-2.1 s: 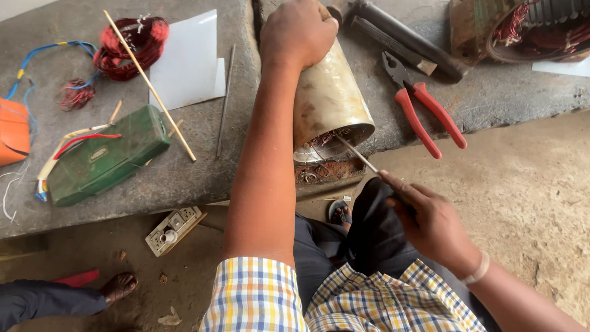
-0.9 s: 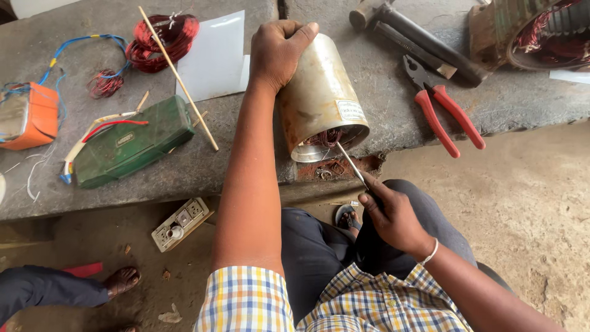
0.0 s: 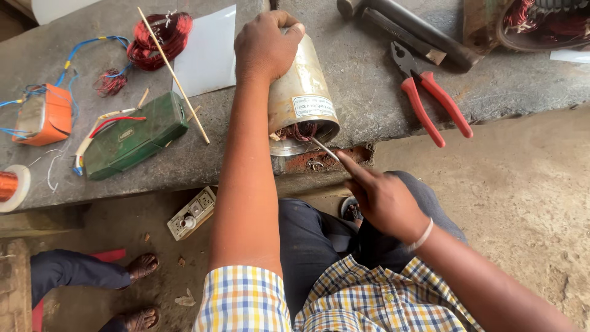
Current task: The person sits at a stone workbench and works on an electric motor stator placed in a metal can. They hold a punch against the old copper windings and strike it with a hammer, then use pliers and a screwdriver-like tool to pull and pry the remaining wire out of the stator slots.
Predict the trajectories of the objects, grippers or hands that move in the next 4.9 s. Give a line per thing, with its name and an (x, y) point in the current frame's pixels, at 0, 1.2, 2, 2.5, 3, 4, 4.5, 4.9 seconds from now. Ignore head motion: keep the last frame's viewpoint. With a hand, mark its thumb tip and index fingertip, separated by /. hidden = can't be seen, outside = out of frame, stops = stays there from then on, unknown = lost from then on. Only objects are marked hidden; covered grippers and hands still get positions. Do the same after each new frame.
metal can with motor stator: (301, 95) (317, 84) (319, 85) (319, 78) (331, 81) (354, 84) (330, 70) (327, 74)
green-handled screwdriver: (341, 163) (343, 163) (335, 169) (295, 158) (428, 159) (396, 127) (378, 108) (378, 108)
left hand: (300, 28)/(295, 26) (310, 12)/(302, 11) (312, 10)/(307, 8) (309, 16)/(302, 5) (313, 3)/outside (363, 20)/(369, 24) (340, 124)/(308, 72) (326, 130)/(302, 74)
right hand: (349, 187)/(344, 151) (351, 188)/(344, 155) (339, 189)/(333, 158) (299, 128)/(291, 145) (420, 191)/(425, 156) (368, 108)/(382, 53) (356, 120)/(381, 66) (363, 129)/(375, 79)

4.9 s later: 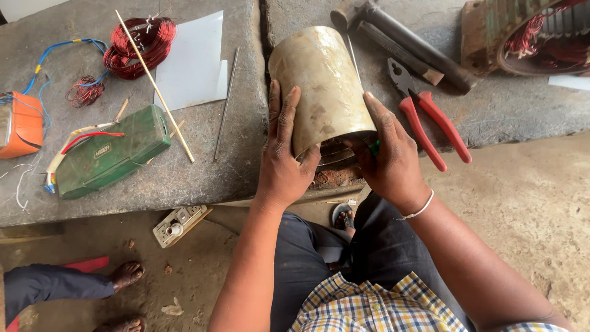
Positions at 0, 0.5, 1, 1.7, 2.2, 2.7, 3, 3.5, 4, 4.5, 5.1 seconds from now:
metal can with motor stator: (320, 90) (324, 95) (320, 111) (286, 126) (292, 126) (299, 123) (290, 131) (286, 127) (273, 129) (254, 126) (272, 122)
green-handled screwdriver: (362, 97) (362, 97) (381, 180) (395, 200) (387, 199) (395, 193) (396, 199) (379, 214) (376, 212) (360, 219) (309, 204)
left hand: (318, 146)/(294, 90) (313, 146)/(290, 99) (326, 46)/(321, 43) (253, 79)/(258, 71) (286, 56)/(279, 66) (292, 55)/(286, 67) (279, 67)/(280, 72) (271, 63)/(265, 57) (226, 74)/(207, 82) (194, 84)/(199, 95) (248, 56)/(248, 61)
right hand: (356, 145)/(370, 96) (358, 159)/(376, 105) (404, 213)/(396, 187) (411, 225)/(411, 204) (399, 226)/(398, 200) (406, 217)/(406, 192) (410, 223)/(408, 201) (395, 239)/(388, 217) (392, 236)/(382, 219) (374, 242)/(365, 223) (312, 223)/(310, 207)

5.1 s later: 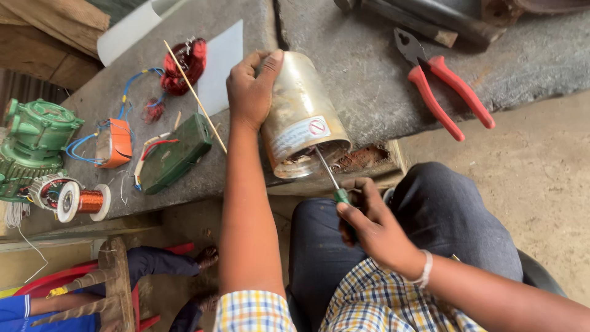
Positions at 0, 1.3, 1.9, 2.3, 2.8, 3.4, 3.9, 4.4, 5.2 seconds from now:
metal can with motor stator: (300, 113) (301, 118) (311, 113) (362, 91) (386, 76) (401, 72) (405, 67) (397, 72) (395, 72)
green-handled screwdriver: (336, 187) (369, 216) (374, 229) (463, 197) (459, 171) (472, 155) (483, 143) (463, 119) (462, 147)
left hand: (267, 56)/(270, 60) (247, 68)/(264, 82) (262, 57)/(273, 80) (338, 9)/(337, 10) outside outside outside outside outside
right hand: (340, 205)/(340, 190) (385, 237)/(369, 220) (399, 242)/(379, 223) (478, 225)/(471, 201) (470, 200)/(469, 172) (491, 193)/(479, 156) (509, 181)/(506, 152) (501, 140)/(480, 126) (467, 173)/(462, 147)

